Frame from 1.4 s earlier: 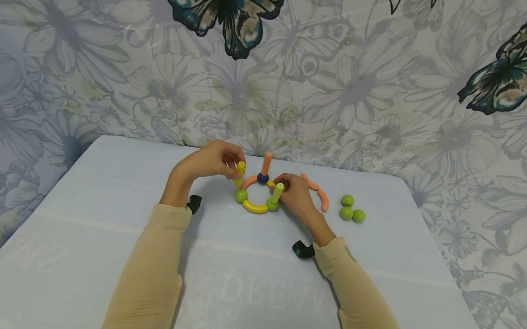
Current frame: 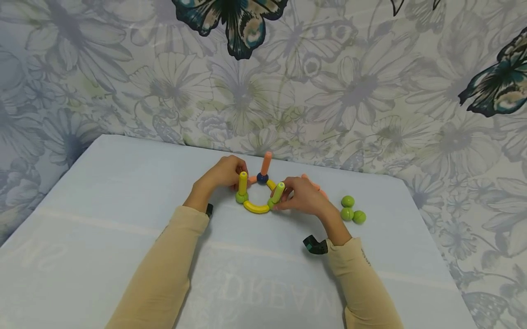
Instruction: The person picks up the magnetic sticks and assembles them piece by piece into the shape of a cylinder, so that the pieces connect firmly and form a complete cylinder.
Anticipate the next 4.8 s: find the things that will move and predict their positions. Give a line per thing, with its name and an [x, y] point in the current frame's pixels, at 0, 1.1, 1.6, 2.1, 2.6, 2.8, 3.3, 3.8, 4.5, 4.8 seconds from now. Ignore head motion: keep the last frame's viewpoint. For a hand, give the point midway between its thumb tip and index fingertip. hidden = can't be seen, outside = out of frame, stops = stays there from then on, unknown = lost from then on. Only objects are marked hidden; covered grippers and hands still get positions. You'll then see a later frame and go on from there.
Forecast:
green magnetic ball: [348, 201] hidden [347, 201] [347, 201] [350, 188] [338, 179] [296, 167] [284, 178] stops
right hand: [269, 204] [310, 191] [341, 193] [340, 198] [339, 186] [329, 177] [290, 165] [275, 176] stops

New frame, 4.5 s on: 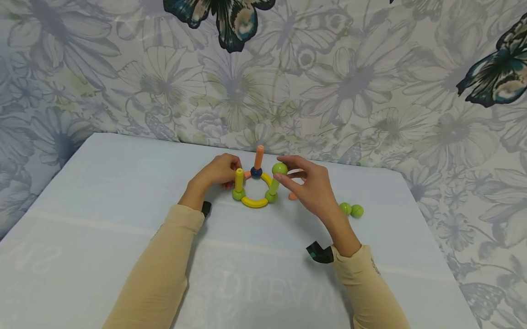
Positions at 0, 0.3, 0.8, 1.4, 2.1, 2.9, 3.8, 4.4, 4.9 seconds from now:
yellow straight magnetic stick: [240, 180] [240, 180] [239, 180] [239, 182] [251, 187] stops
green magnetic ball: [280, 170] [279, 171] [279, 171] [279, 167] [281, 154] stops
green magnetic ball: [357, 211] [357, 211] [357, 211] [357, 211] [357, 211] [358, 210] [354, 195] [292, 181] [257, 171]
right hand: [270, 169] [271, 169] [267, 191] [264, 190] [281, 177] [349, 208] [344, 194] [284, 181] [249, 173]

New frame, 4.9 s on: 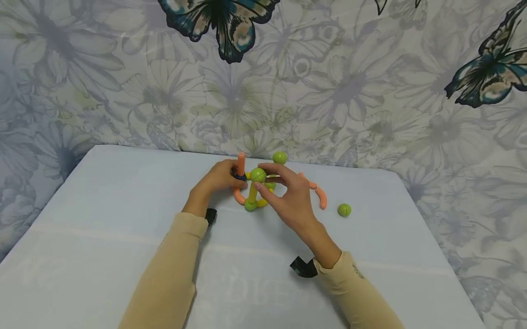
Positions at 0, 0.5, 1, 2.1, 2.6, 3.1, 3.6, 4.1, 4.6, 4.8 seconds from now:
orange curved magnetic stick: [323, 197] [323, 197] [323, 197] [322, 195] [306, 192] [287, 181] [276, 178] [270, 175] stops
right hand: [250, 177] [257, 172] [306, 166] [311, 189] [296, 186] [279, 175] [270, 170] [265, 168] [277, 177] [257, 189]

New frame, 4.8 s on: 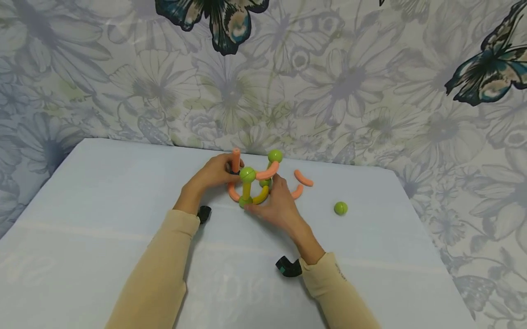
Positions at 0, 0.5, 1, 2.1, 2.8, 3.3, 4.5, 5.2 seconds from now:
yellow straight magnetic stick: [246, 190] [253, 189] [268, 182] [275, 179] [275, 177] [276, 179] [274, 175] [274, 175]
green magnetic ball: [275, 156] [274, 152] [272, 141] [257, 142] [250, 146] [244, 155] stops
green magnetic ball: [247, 175] [254, 174] [272, 167] [281, 165] [282, 163] [281, 166] [279, 160] [279, 160]
orange curved magnetic stick: [268, 173] [272, 168] [281, 154] [275, 149] [270, 148] [264, 153] stops
right hand: [253, 187] [247, 186] [258, 185] [259, 184] [260, 184] [261, 185] [339, 198] [329, 198]

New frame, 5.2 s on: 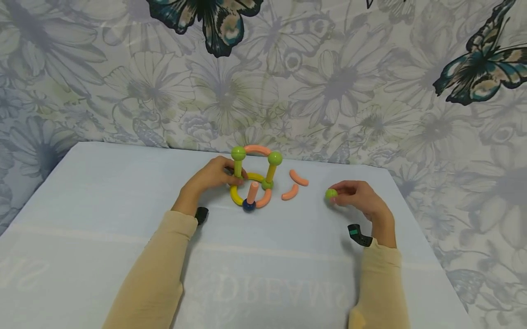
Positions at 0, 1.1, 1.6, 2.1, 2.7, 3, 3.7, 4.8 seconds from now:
green magnetic ball: [331, 195] [266, 175] [256, 178] stops
orange curved magnetic stick: [291, 194] [291, 194] [291, 194] [291, 194] [290, 193] [289, 196] [290, 190] [273, 176]
right hand: [325, 193] [260, 175] [255, 174] [285, 168] [288, 188] [286, 196] [283, 185] [267, 170]

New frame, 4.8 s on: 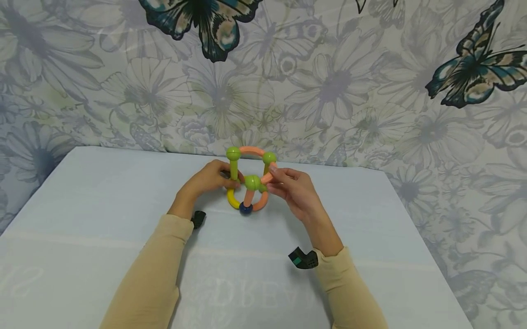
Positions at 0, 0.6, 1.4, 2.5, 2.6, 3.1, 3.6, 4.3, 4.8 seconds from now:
green magnetic ball: [269, 158] [263, 160] [263, 152] [257, 139] stops
green magnetic ball: [253, 182] [240, 183] [250, 177] [243, 168] [243, 167] [243, 166] [243, 165] [262, 161] [261, 161]
orange curved magnetic stick: [252, 150] [247, 151] [245, 146] [242, 143] stops
orange curved magnetic stick: [268, 176] [260, 177] [266, 166] [258, 154] [258, 154] [259, 154] [259, 154] [262, 150] [264, 149]
left hand: [234, 183] [235, 181] [236, 180] [238, 181] [238, 179] [240, 175] [242, 170] [239, 179] [241, 161]
right hand: [263, 171] [253, 200] [245, 200] [259, 185] [258, 186] [252, 191] [248, 190] [253, 187] [253, 189]

